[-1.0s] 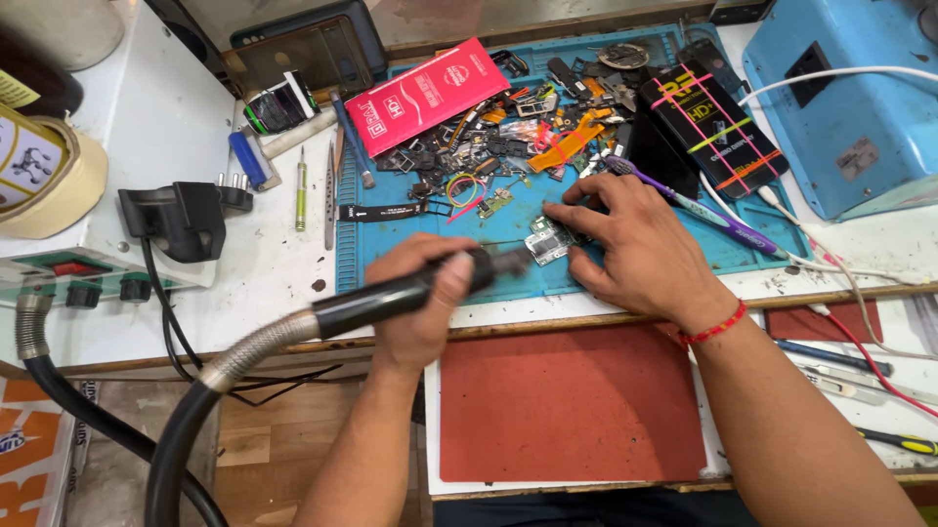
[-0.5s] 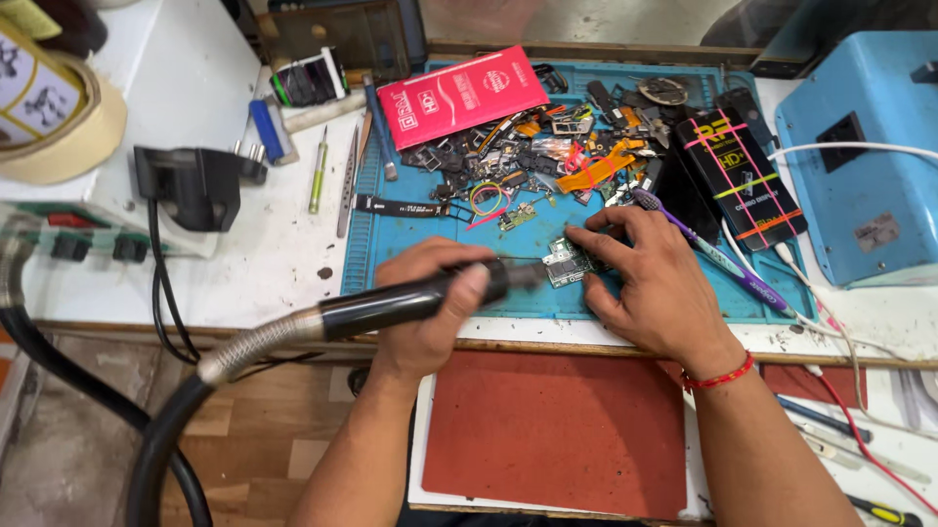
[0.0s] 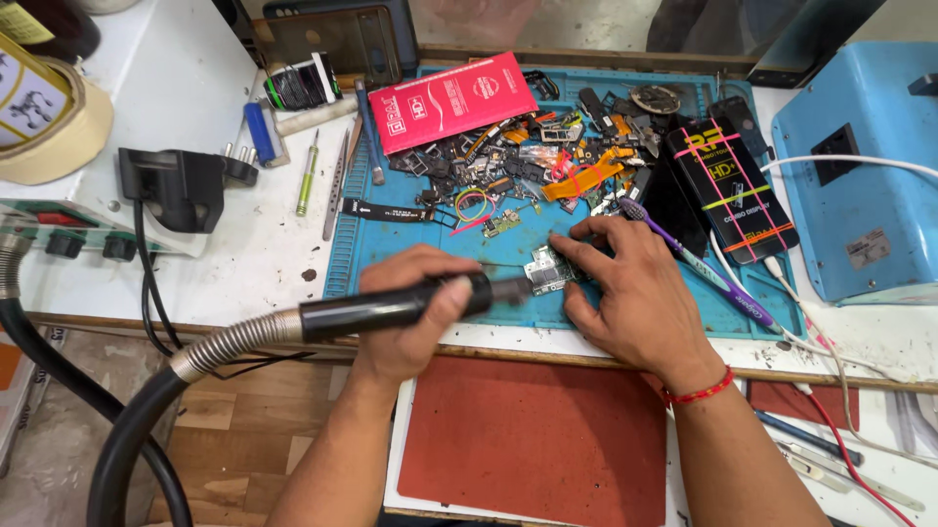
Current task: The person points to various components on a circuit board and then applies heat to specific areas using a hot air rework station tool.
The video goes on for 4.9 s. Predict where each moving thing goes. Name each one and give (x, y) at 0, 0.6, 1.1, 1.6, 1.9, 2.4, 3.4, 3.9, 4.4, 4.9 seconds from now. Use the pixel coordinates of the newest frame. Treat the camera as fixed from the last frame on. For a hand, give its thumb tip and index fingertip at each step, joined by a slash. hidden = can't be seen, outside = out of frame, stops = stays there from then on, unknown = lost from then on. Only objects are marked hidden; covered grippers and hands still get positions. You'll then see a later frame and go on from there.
black hot air gun with hose: (393, 306) (379, 297) (376, 292) (380, 297) (391, 302) (386, 310) (406, 300) (389, 295) (389, 304) (378, 306)
left hand: (464, 290)/(470, 270) (447, 263)/(452, 249) (441, 258)/(448, 239) (447, 265)/(454, 247) (463, 288)/(473, 271) (454, 289)/(466, 269) (470, 275)/(479, 263) (446, 275)/(459, 268) (454, 296)/(468, 278) (463, 292)/(471, 272)
right hand: (574, 288)/(556, 241) (572, 287)/(558, 240) (572, 286)/(557, 240) (574, 288)/(557, 240) (572, 288)/(556, 240) (572, 290)/(556, 237) (587, 285)/(571, 233) (587, 287)/(577, 236) (580, 290)/(565, 238) (577, 290)/(564, 238)

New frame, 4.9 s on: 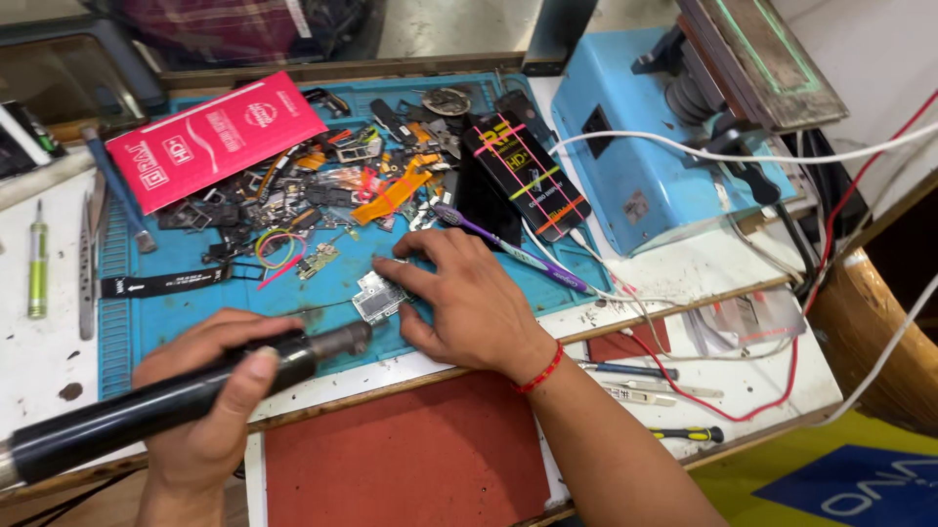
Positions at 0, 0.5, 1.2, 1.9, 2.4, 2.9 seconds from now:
black hot air gun with hose: (169, 403) (175, 385) (165, 387) stops
left hand: (278, 352)/(287, 324) (252, 328)/(262, 306) (246, 328)/(260, 305) (243, 325)/(257, 305) stops

